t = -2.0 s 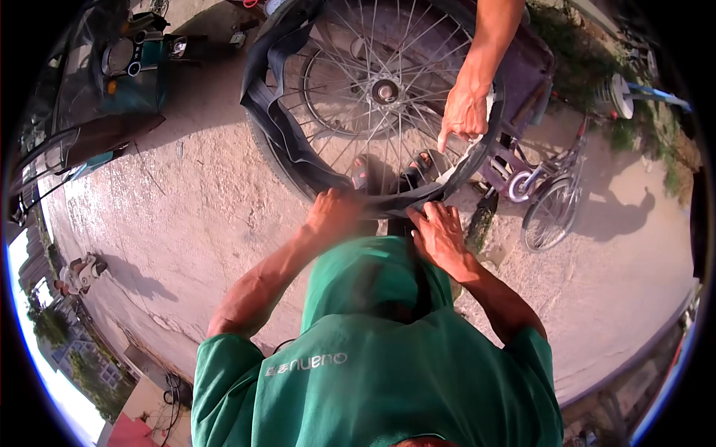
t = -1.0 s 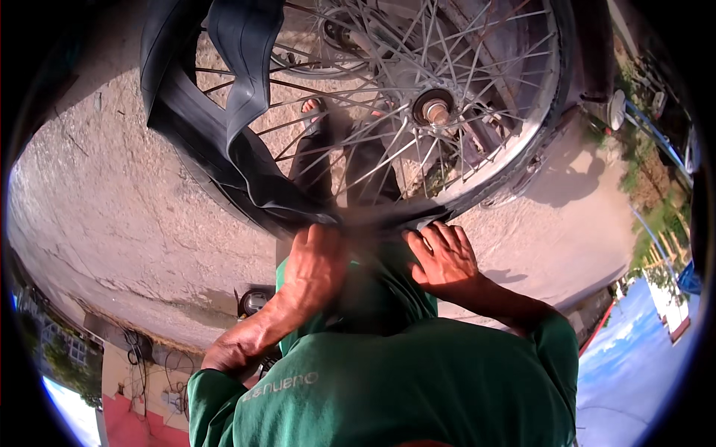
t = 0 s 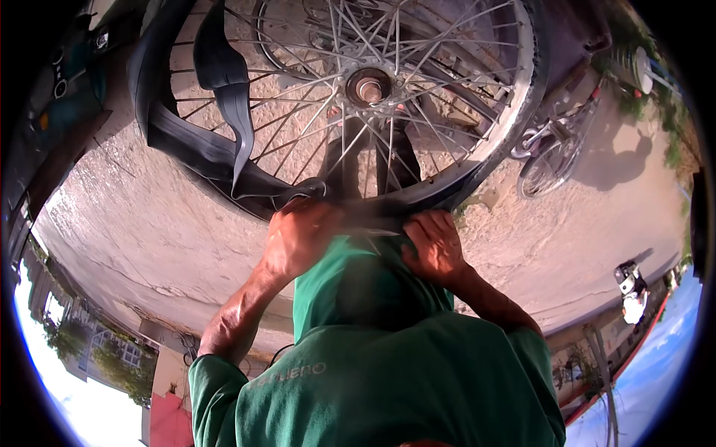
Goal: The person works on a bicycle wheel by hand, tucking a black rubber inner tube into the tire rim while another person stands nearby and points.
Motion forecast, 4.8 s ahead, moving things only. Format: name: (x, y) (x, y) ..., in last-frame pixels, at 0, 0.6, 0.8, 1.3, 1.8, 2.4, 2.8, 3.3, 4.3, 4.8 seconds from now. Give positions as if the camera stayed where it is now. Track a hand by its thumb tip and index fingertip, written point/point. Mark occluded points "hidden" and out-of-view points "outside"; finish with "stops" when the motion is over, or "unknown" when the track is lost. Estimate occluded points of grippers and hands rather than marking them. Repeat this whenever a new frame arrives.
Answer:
spoked bicycle wheel with black tire: (368, 87) (354, 82) (347, 79) (347, 79) (352, 76) (363, 75) (364, 77) (358, 76) (353, 83) (361, 84)
black rubber inner tube: (201, 145) (201, 144) (198, 149) (202, 151) (209, 159) (212, 158) (213, 157) (214, 155) (211, 163) (216, 159)
left hand: (336, 216)/(331, 216) (369, 216)/(363, 199) (372, 216)/(369, 207) (359, 213)/(365, 203) (379, 226)/(389, 212) (381, 209)/(381, 205) (391, 226)/(395, 209) (430, 205)/(424, 196) (345, 232)/(354, 223) (318, 226)/(319, 205)
right hand: (406, 247)/(409, 230) (402, 245)/(400, 228) (406, 245)/(402, 228) (409, 247)/(403, 227) (413, 234)/(412, 222) (418, 241)/(418, 232) (418, 239)/(421, 233) (415, 242)/(418, 234) (417, 236)/(418, 229) (417, 230)/(412, 216)

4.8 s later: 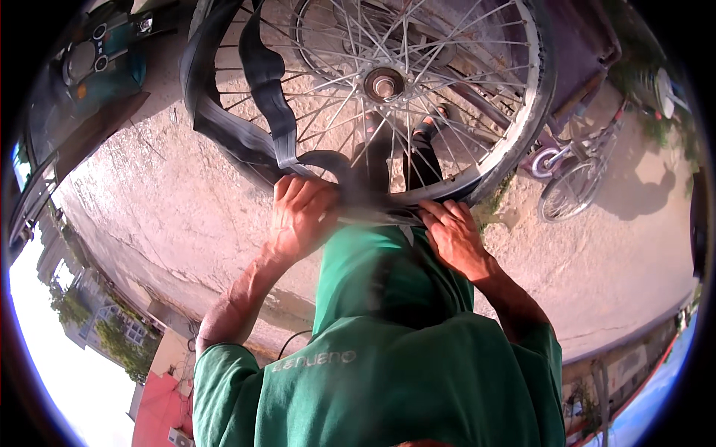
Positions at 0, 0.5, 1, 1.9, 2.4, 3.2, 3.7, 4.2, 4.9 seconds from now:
black rubber inner tube: (246, 140) (251, 144) (267, 154) (239, 150) (225, 141) (214, 144) (215, 150) stops
left hand: (333, 212)/(336, 190) (340, 216)/(341, 208) (350, 225)/(350, 216) (329, 214)/(335, 196) (291, 200)/(300, 192) (331, 188)/(338, 184) (335, 219)/(344, 196) (359, 226)/(363, 209) (356, 229)/(358, 218)
right hand: (428, 229)/(425, 214) (436, 229)/(432, 211) (419, 213)/(418, 197) (410, 212)/(397, 197) (411, 212)/(411, 201) (409, 213)/(405, 198) (410, 211)/(401, 194) (410, 211)/(402, 192) (400, 221)/(387, 194)

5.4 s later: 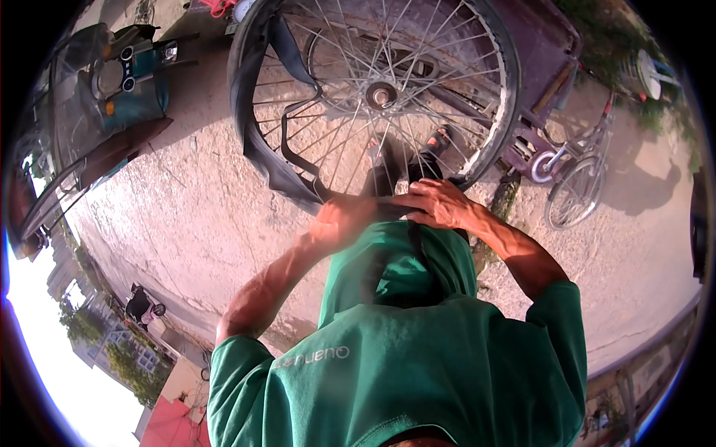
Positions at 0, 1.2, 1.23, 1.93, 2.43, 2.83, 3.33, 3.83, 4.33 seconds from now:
black rubber inner tube: (263, 156) (268, 162) (268, 163) (276, 154) (278, 153) (276, 150) (288, 161) (287, 160) (274, 162)
left hand: (366, 223)/(368, 213) (372, 227)/(371, 212) (372, 227)/(371, 214) (345, 207)/(349, 201) (354, 206)/(348, 204) (367, 219)/(355, 213) (400, 222)/(399, 210) (358, 210)/(353, 193) (327, 212)/(328, 203)
right hand: (409, 219)/(391, 201) (411, 211)/(391, 208) (412, 211)/(392, 207) (414, 203)/(411, 195) (412, 207)/(413, 202) (412, 216)/(418, 207) (402, 209)/(399, 194) (397, 204)/(405, 180) (406, 206)/(380, 196)

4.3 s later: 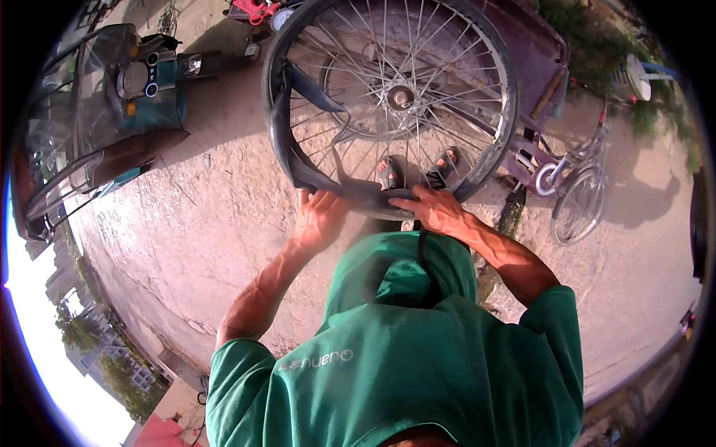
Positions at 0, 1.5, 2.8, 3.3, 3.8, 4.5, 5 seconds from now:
black rubber inner tube: (296, 162) (297, 168) (300, 169) (301, 162) (310, 157) (310, 165) (304, 158)
left hand: (345, 211)/(348, 200) (366, 215)/(370, 191) (362, 209)/(369, 195) (368, 212)/(359, 210) (394, 228)/(394, 215) (365, 216)/(356, 200) (354, 199)/(356, 191)
right hand: (419, 209)/(395, 199) (413, 223)/(397, 202) (411, 214)/(404, 203) (411, 226)/(414, 213) (399, 222)/(401, 203) (388, 209)/(383, 186) (368, 211)/(362, 199)

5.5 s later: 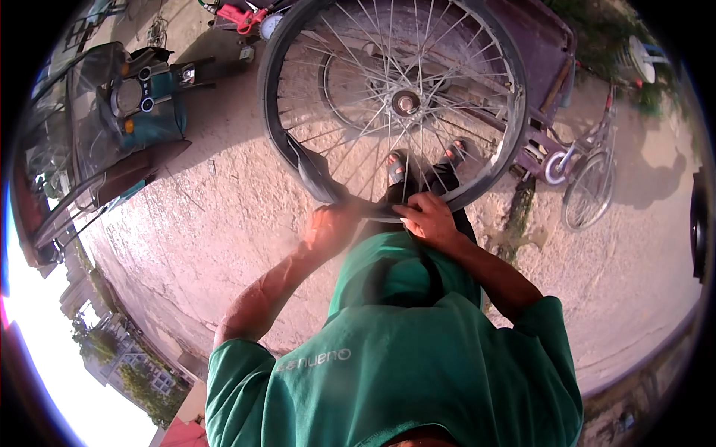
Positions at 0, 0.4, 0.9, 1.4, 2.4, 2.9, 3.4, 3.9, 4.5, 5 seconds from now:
spoked bicycle wheel with black tire: (405, 103) (405, 104) (403, 101) (401, 98) (402, 101) (403, 102) (404, 104) (409, 108) (414, 114) (409, 109)
black rubber inner tube: (319, 179) (343, 177) (335, 178) (333, 182) (382, 199) (387, 205) (391, 202) (392, 202) (400, 205) (402, 201)
left hand: (360, 218)/(361, 210) (361, 199)/(370, 190) (376, 212)/(367, 209) (381, 229)/(371, 220) (361, 212)/(363, 195) (360, 222)/(362, 217) (340, 210)/(340, 194) (336, 212)/(337, 196) (343, 227)/(340, 219) (381, 218)/(381, 206)
right hand: (407, 221)/(397, 209) (418, 218)/(411, 207) (423, 212)/(427, 210) (422, 232)/(426, 220) (407, 222)/(408, 198) (416, 221)/(415, 203) (424, 219)/(423, 202) (432, 220)/(429, 204) (441, 214)/(438, 200) (431, 216)/(429, 199)

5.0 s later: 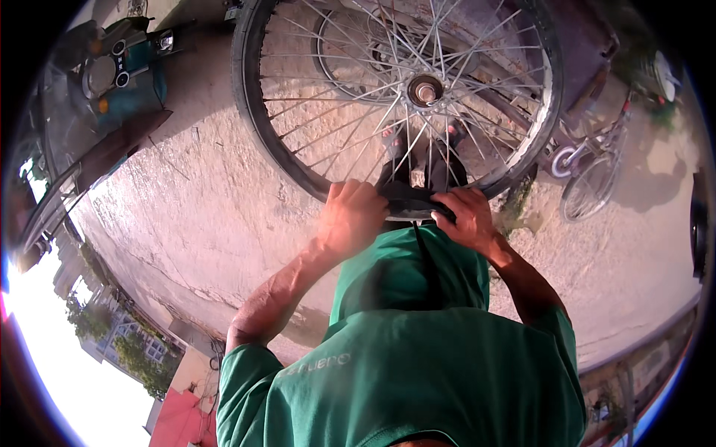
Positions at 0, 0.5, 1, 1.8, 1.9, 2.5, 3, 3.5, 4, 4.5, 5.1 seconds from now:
spoked bicycle wheel with black tire: (424, 91) (417, 84) (415, 81) (413, 81) stops
left hand: (382, 218)/(383, 205) (380, 216)/(382, 207) (382, 208)/(388, 198) (377, 205)/(383, 191) (377, 208)/(382, 194) (388, 227)/(378, 210) (387, 224)/(385, 208) (390, 219)/(394, 203) (376, 222)/(376, 205) (388, 245)/(384, 219) (397, 229)/(400, 207)
right hand: (437, 215)/(436, 196) (432, 210)/(427, 189) (427, 215)/(423, 201) (429, 212)/(426, 196) (429, 213)/(427, 197) (429, 225)/(432, 211) (420, 226)/(419, 205) (408, 224)/(410, 206) (410, 227)/(406, 202) (425, 222)/(420, 207) (415, 222)/(417, 208)

